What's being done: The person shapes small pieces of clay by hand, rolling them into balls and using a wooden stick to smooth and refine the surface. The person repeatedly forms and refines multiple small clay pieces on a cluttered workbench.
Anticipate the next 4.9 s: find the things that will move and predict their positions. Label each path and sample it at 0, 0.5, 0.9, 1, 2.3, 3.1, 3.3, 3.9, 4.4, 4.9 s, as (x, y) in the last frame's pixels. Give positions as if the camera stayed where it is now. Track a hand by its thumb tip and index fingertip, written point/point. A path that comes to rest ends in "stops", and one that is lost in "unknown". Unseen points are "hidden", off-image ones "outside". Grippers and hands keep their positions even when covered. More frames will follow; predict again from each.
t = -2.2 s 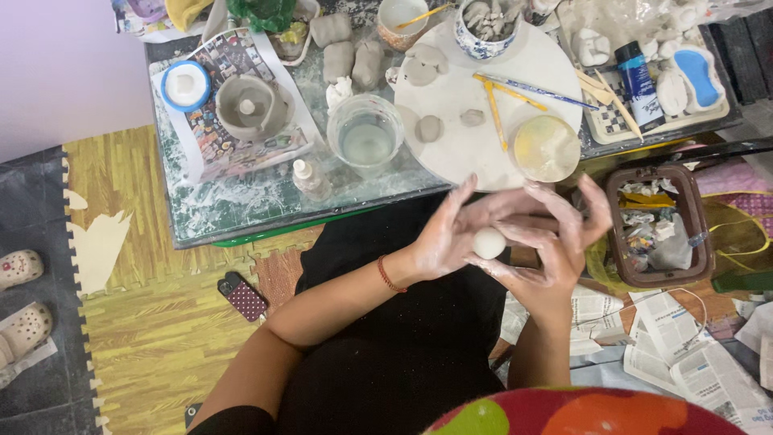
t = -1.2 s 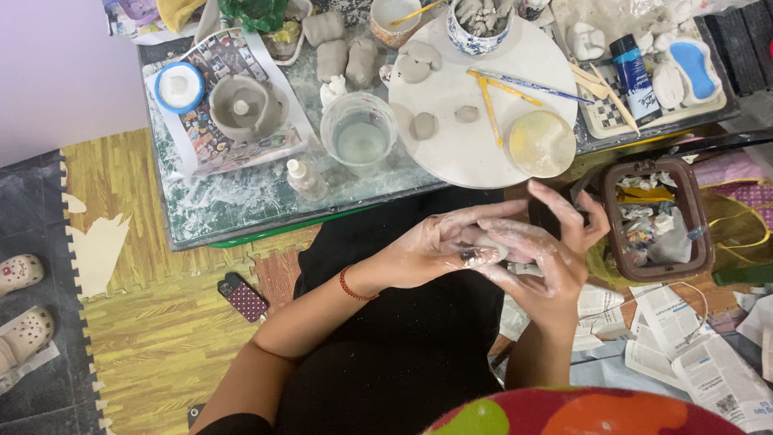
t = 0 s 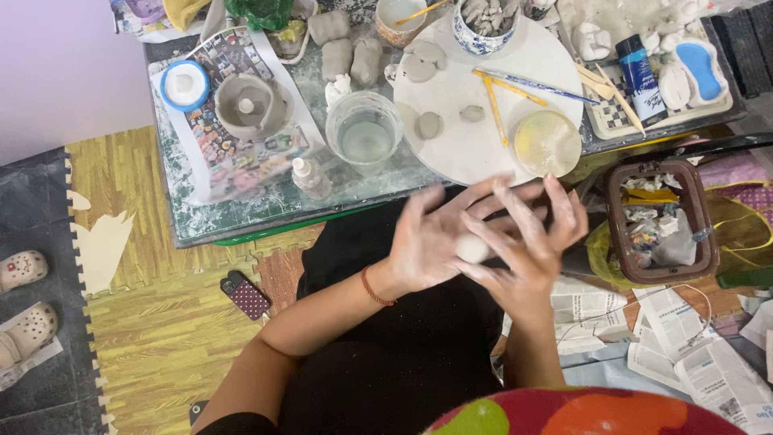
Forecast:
small grey clay ball: (472, 247) (457, 241) (444, 237) (446, 239) (471, 258) (471, 238) (473, 237) (479, 233) (472, 234) (467, 231)
yellow sculpting stick: (495, 111) (495, 111) (495, 111) (495, 111) (495, 111) (495, 111) (486, 138) (515, 160) (514, 175) (499, 147)
left hand: (442, 192)/(507, 181) (420, 193)/(478, 162) (397, 178)/(463, 146) (398, 184)/(454, 151) (443, 189)/(509, 176) (474, 260)/(490, 224) (467, 253)/(488, 223) (466, 256)/(477, 221) (464, 260)/(472, 221) (466, 257)/(472, 216)
right hand: (445, 256)/(465, 215) (396, 223)/(425, 162) (454, 219)/(467, 136) (407, 217)/(436, 144) (469, 274)/(474, 237) (484, 207)/(506, 199) (502, 201)/(514, 201) (519, 244)/(532, 240) (523, 255)/(532, 251) (512, 235)/(523, 228)

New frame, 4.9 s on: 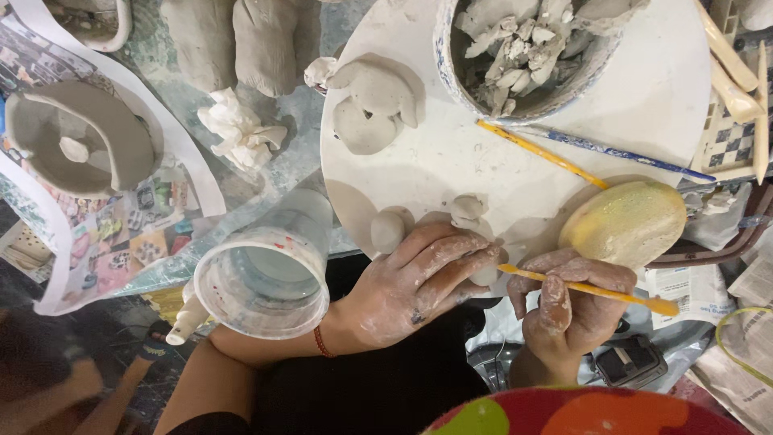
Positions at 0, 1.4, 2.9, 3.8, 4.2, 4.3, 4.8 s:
small grey clay ball: (484, 268) (503, 322) (494, 423) (488, 397) (480, 401) (479, 406) (475, 394)
yellow sculpting stick: (588, 289) outside hidden hidden outside hidden outside
left hand: (479, 303)/(495, 251) (484, 337)/(504, 312) (463, 313)/(554, 258) (482, 318)/(599, 296) (457, 296)/(579, 309) (455, 303)/(575, 295) (439, 324)/(581, 296)
right hand: (552, 278)/(571, 266) (513, 346)/(569, 327) outside/(560, 405) outside/(597, 429) (471, 399)/(537, 429) (468, 410)/outside (475, 384)/(525, 419)

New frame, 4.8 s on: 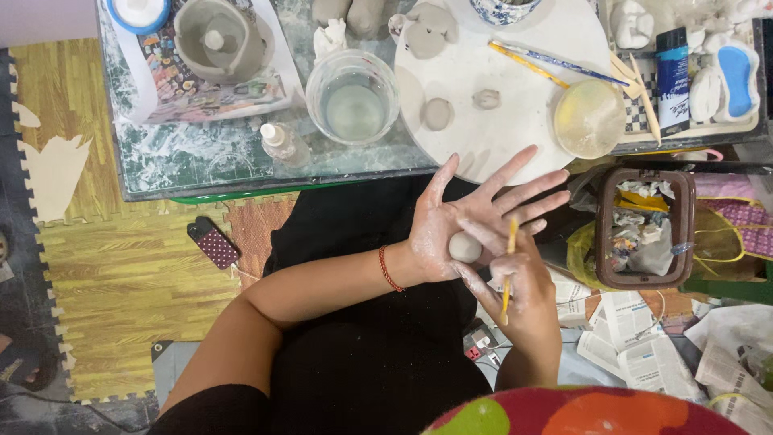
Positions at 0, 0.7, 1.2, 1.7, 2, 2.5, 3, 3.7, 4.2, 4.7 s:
small grey clay ball: (465, 247) (467, 248) (473, 265) (481, 272) (467, 251) hidden hidden (470, 194) stops
yellow sculpting stick: (508, 271) (674, 314) (540, 224) (560, 254) (572, 271) (539, 236) (566, 261) (540, 215) (539, 213) (528, 213)
left hand: (451, 149)/(540, 148) (469, 159)/(546, 159) (474, 186)/(541, 192) (485, 199)/(533, 203) (474, 163)/(546, 171) (479, 233)/(494, 196) (473, 226)/(489, 191) (473, 227)/(483, 182) (475, 223)/(487, 184) (477, 221)/(487, 177)
right hand: (462, 267)/(502, 274) (556, 267)/(612, 235) (531, 224)/(526, 207) (529, 235)/(517, 209) (505, 287)/(552, 263) (483, 218)/(518, 230) (579, 266)/(534, 233) (511, 210)/(529, 207) (507, 210)/(512, 209) (496, 209)/(504, 206)

